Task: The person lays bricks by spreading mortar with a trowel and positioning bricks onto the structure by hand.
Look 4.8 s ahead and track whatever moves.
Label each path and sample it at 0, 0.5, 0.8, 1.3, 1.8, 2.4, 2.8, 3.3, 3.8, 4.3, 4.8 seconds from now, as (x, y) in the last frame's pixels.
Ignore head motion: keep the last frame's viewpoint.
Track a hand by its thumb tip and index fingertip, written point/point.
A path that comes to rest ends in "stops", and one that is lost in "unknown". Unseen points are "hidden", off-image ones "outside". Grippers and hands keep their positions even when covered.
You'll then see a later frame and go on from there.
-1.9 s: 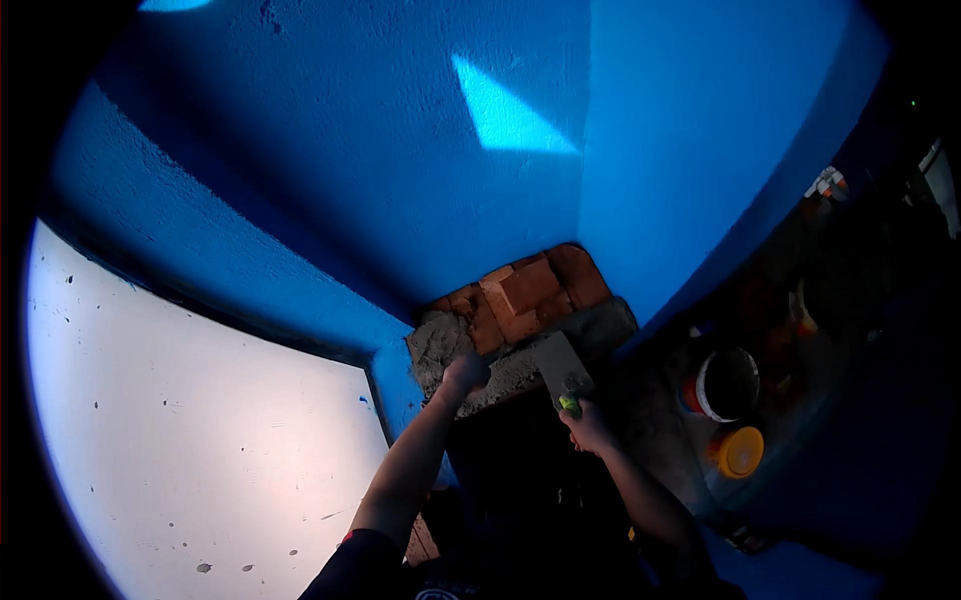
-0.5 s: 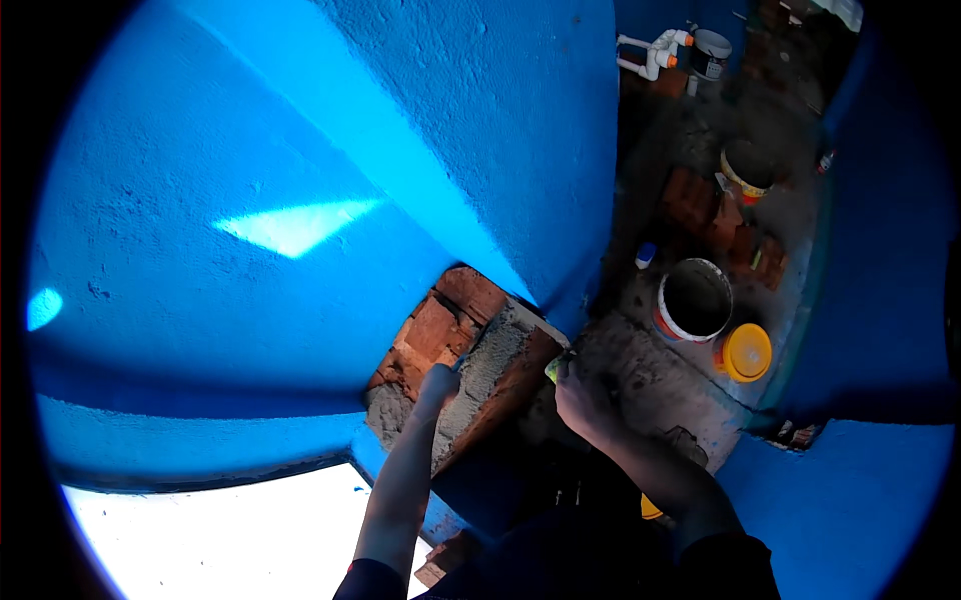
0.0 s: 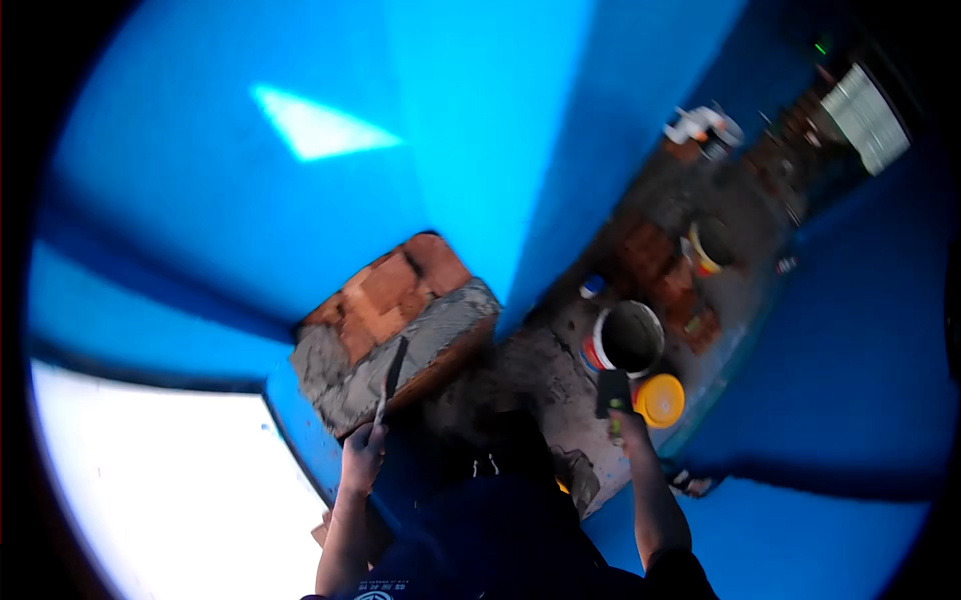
green-handled square trowel: (614, 402) hidden hidden hidden hidden hidden hidden (634, 352) stops
long steel brick trowel: (389, 385) (359, 412) (366, 403) hidden hidden hidden (648, 434) (625, 496) (585, 453) (520, 383) (471, 300)
pale red brick: hidden outside outside (322, 545) (321, 523) (311, 483) (422, 370) (479, 309) stops
left hand: (383, 427)/(389, 438) (404, 443)/(411, 437) (406, 448)/(403, 441) (374, 534)/(328, 533) (365, 538)/(329, 522) (295, 480)/(317, 424) (426, 383)/(399, 338) (468, 336)/(471, 295) (479, 335)/(481, 297) (452, 331)/(455, 298) (451, 336)/(454, 299)
right hand: (614, 409)/(613, 417) (551, 366)/(549, 362) (436, 434)/(447, 431) (591, 389)/(605, 386) (624, 447)/(634, 447) (586, 419)/(597, 424) (643, 457)/(650, 467) (602, 516)/(603, 530) (555, 536)/(554, 552) (531, 447)/(539, 444) (488, 355)/(495, 372)

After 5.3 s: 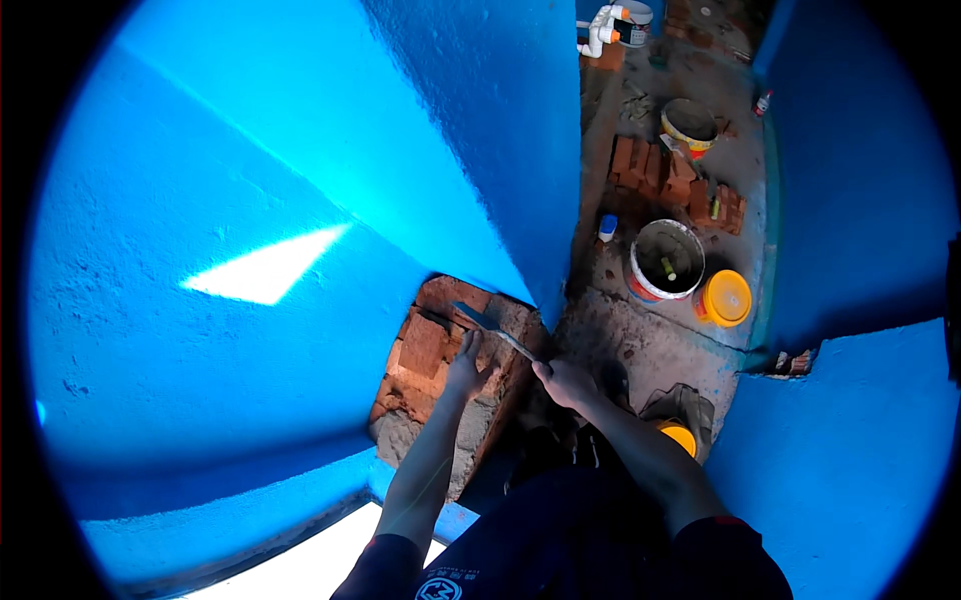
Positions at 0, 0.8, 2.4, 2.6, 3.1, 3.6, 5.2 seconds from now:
long steel brick trowel: (495, 330) (560, 349) (599, 344) (576, 319) (531, 353) (476, 397) (527, 408)
left hand: (497, 366)/(478, 331) (494, 368)/(478, 331) (472, 446)/(468, 433) (518, 486)/(512, 477) (640, 511)/(638, 508) (646, 516)/(642, 514) (511, 360)/(469, 323)
right hand: (536, 365)/(552, 384) (578, 391)/(571, 410) (646, 339)/(663, 324) (612, 295)/(622, 277) (562, 319)/(564, 298) (524, 368)/(543, 348) (575, 439)/(585, 447)

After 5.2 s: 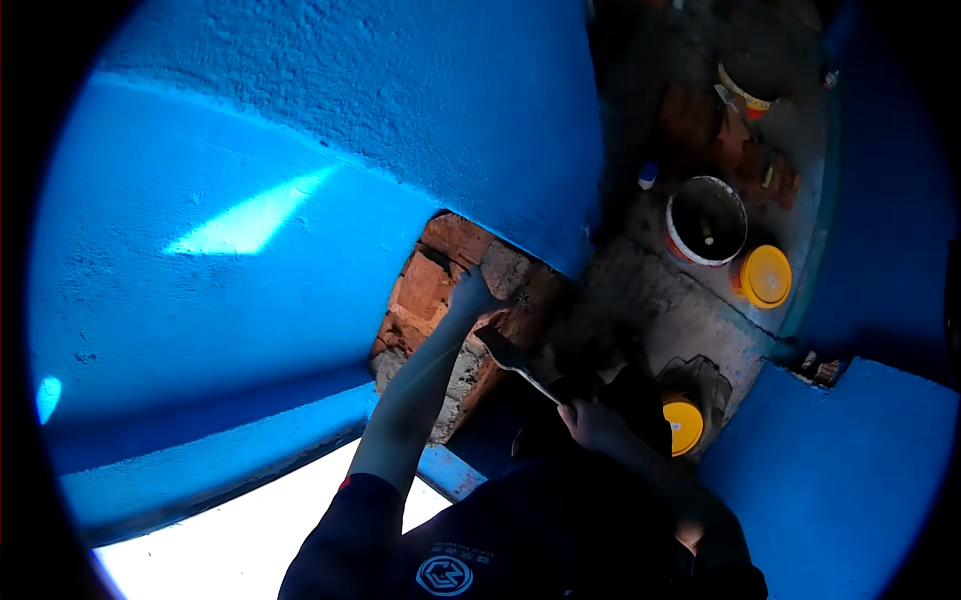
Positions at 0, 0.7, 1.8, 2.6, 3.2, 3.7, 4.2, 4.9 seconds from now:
long steel brick trowel: (517, 364) (562, 354) (545, 350) (512, 367) (566, 352) (517, 366) (484, 394) (531, 392)
pale red brick: (502, 282) (501, 287) (493, 294) (495, 290) (495, 292) (494, 293) (491, 294) (482, 305)
left hand: (510, 310)/(472, 264) (511, 313)/(472, 271) (497, 306)/(469, 269) (492, 305)/(467, 268) (494, 302)/(467, 265) (498, 300)/(472, 262) (488, 293)/(473, 263) (477, 484)/(480, 484)
right hand: (560, 408)/(572, 416) (603, 403)/(608, 412) (602, 390)/(612, 401) (560, 409)/(573, 423) (585, 408)/(591, 428) (536, 402)/(537, 430) (539, 432)/(556, 461) (583, 379)/(611, 372)

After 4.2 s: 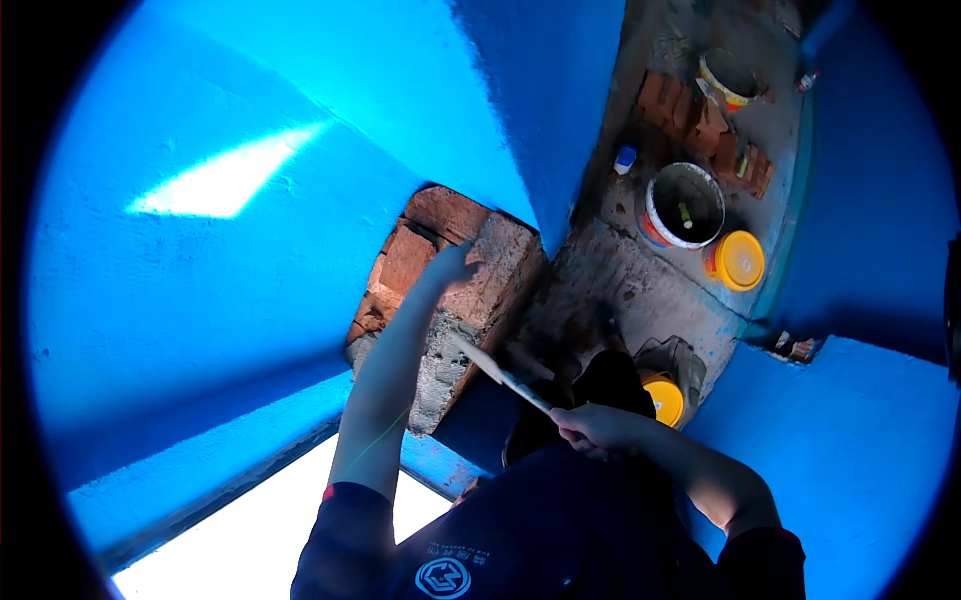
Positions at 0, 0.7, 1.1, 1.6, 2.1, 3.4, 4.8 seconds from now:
long steel brick trowel: (495, 372) (533, 370) (550, 361) (445, 371) (462, 369) (653, 343) (438, 343)
orange-red brick: hidden (481, 546) (481, 546) (479, 517) (483, 520) (443, 356) (449, 355)
left hand: (485, 268)/(466, 237) (482, 473)/(483, 472) (522, 535)/(505, 542) (514, 515)/(481, 536) (519, 516)/(482, 539) (470, 361)/(424, 330) (431, 390)/(404, 374)
right hand: (557, 410)/(577, 439) (592, 353)/(618, 346) (601, 338)/(624, 332) (475, 371)/(488, 377) (519, 374)/(537, 384) (679, 366)/(696, 392) (509, 354)/(538, 347)

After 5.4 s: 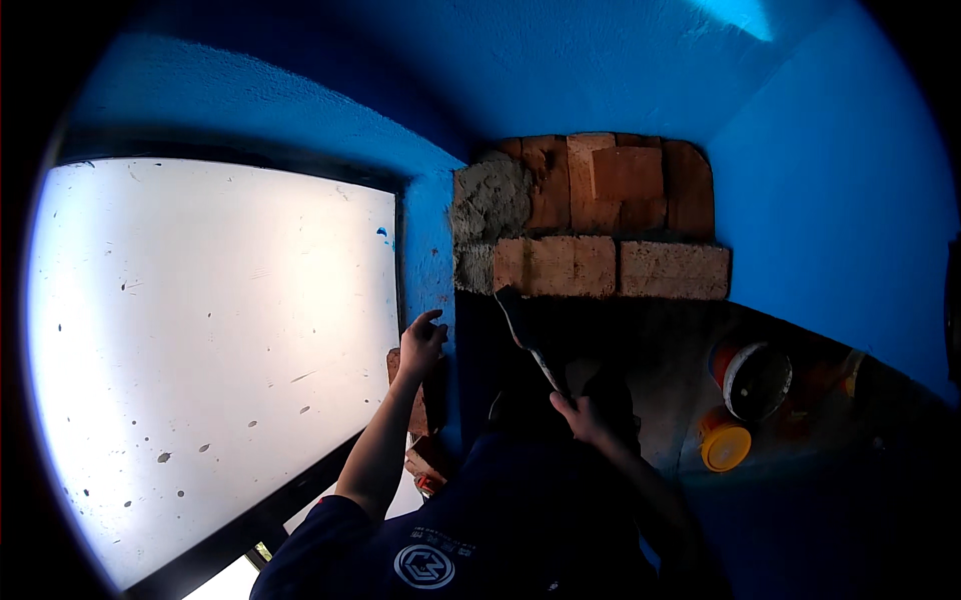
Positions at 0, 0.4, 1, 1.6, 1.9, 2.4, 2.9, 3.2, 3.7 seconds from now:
long steel brick trowel: (526, 342) (524, 339) (513, 342) (509, 341) (519, 346) (587, 355) (608, 363) (664, 320) (623, 309)
orange-red brick: (556, 265) (556, 265) (559, 263) (559, 263) (563, 266) (553, 263) (554, 262) (551, 262) (573, 254)
left hand: (446, 325)/(443, 310) (489, 244)/(494, 232) (542, 254)/(533, 237) (540, 252)/(529, 238) (542, 256)/(533, 237) (542, 250)/(528, 235) (544, 249)/(532, 234) (535, 248)/(525, 230) (549, 240)/(532, 218)
right hand: (556, 395)/(566, 420) (547, 395)/(561, 424) (534, 395)/(543, 425) (533, 394)/(534, 420) (536, 419)/(546, 412) (603, 422)/(600, 435) (630, 417)/(642, 424) (704, 360)/(717, 359) (675, 340)/(692, 333)

